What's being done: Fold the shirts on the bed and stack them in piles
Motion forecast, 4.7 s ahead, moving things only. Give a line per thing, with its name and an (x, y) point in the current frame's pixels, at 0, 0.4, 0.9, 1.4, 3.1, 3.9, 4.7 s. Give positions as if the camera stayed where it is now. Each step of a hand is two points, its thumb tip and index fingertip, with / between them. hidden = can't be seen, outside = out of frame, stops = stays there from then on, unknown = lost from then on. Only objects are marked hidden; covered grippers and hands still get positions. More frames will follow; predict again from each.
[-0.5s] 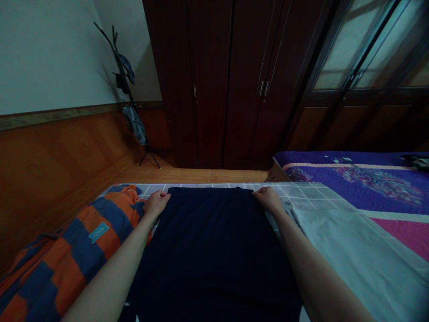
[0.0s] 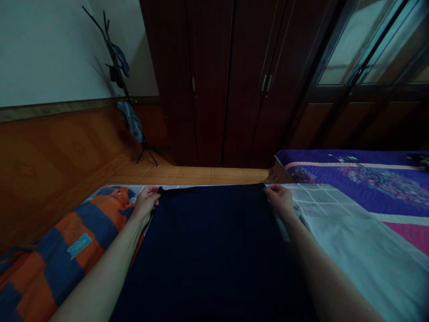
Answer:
navy polo shirt: (213, 259) (213, 261) (212, 263) (212, 263) outside outside outside
left hand: (161, 195)/(159, 190) (162, 195)/(161, 188) (165, 189)/(163, 190) (183, 202)/(184, 193) outside outside outside
right hand: (266, 189)/(265, 191) (264, 188)/(264, 189) (263, 193)/(264, 194) (256, 190)/(259, 184) outside unknown

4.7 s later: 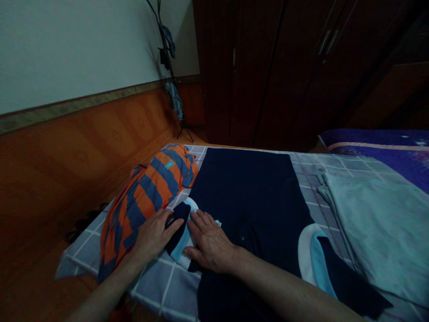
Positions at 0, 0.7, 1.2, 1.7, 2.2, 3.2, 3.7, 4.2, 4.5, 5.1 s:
navy polo shirt: (247, 219) (249, 219) (253, 217) (252, 216) (253, 215) (247, 222) (234, 219) (235, 219) stops
left hand: (181, 219)/(175, 215) (183, 212)/(184, 204) (192, 251)/(209, 224) (174, 247)/(186, 230) (174, 248)/(183, 246) (215, 243)/(214, 248) outside outside outside (264, 256)/(285, 245)
right hand: (184, 253)/(187, 222) (186, 261)/(184, 231) (205, 209)/(207, 200) (202, 201)/(202, 203) (205, 201)/(204, 201) (217, 202)/(217, 193) (374, 298)/(383, 301) (373, 298)/(374, 302) (385, 292)/(385, 299) (341, 266)/(343, 252)

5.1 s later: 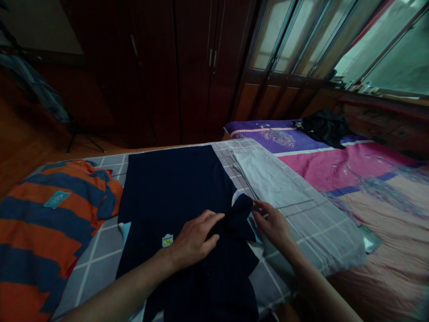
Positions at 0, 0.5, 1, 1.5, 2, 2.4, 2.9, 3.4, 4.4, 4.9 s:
left hand: (216, 237)/(227, 217) (217, 242)/(230, 223) (218, 245)/(233, 231) (219, 244)/(233, 235) (219, 243)/(232, 229) (224, 259)/(234, 233) (227, 263)/(235, 240) (219, 234)/(225, 224) outside/(163, 289) (133, 313)/(165, 286)
right hand: (255, 210)/(253, 200) (230, 190)/(225, 183) (244, 208)/(241, 206) (226, 193)/(225, 192) (250, 233)/(243, 218) (264, 233)/(257, 233) (240, 220)/(233, 200) (234, 263)/(223, 227) (265, 251)/(241, 248) (250, 243)/(243, 252)

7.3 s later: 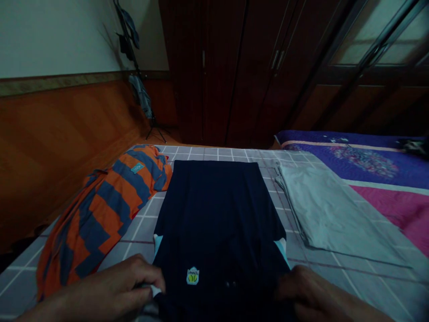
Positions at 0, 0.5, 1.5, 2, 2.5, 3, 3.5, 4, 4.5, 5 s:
navy polo shirt: (219, 237) (218, 199) (217, 199) (216, 200) (220, 195) (216, 190) (214, 194) stops
left hand: (146, 292)/(158, 300) (189, 170)/(191, 170) (204, 170)/(203, 162) (203, 177)/(205, 169) (214, 204)/(221, 193) (180, 219)/(191, 216) (168, 221)/(178, 227) (193, 217)/(202, 205) (210, 212)/(211, 189) (206, 181)/(207, 168)

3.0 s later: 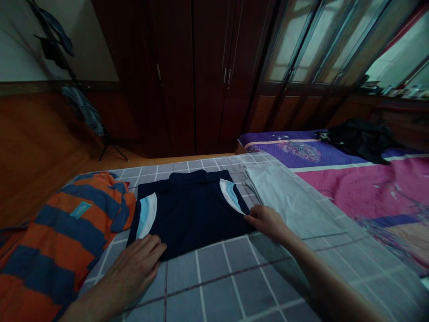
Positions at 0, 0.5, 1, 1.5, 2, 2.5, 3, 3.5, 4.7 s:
left hand: (152, 260)/(167, 251) (136, 272)/(151, 273) (169, 253)/(177, 233) (188, 238)/(186, 211) (179, 201)/(178, 186) (211, 243)/(221, 227) (213, 246)/(218, 218) (173, 204)/(167, 187) (127, 198)/(130, 193)
right hand: (246, 216)/(251, 222) (254, 218)/(263, 226) (224, 238)/(220, 214) (214, 221)/(216, 201) (201, 193)/(205, 178) (202, 195)/(201, 180) stops

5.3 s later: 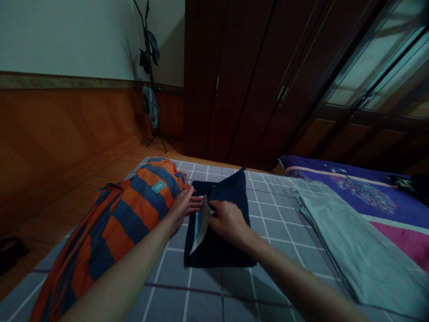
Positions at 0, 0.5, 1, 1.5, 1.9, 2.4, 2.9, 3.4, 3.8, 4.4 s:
left hand: (195, 187)/(197, 191) (196, 202)/(197, 188) (192, 202)/(199, 185) (192, 200)/(199, 190) (208, 205)/(212, 191) (229, 244)/(230, 215) (233, 255)/(234, 224) (236, 255)/(238, 220) (237, 252)/(240, 218) (237, 253)/(234, 222)
right hand: (217, 216)/(211, 212) (201, 253)/(192, 230) (213, 263)/(199, 236) (213, 261)/(207, 260) (239, 267)/(222, 249) (249, 239)/(241, 227) (215, 197)/(222, 184) (198, 184)/(204, 184) (196, 182)/(197, 183) (204, 189)/(209, 180)

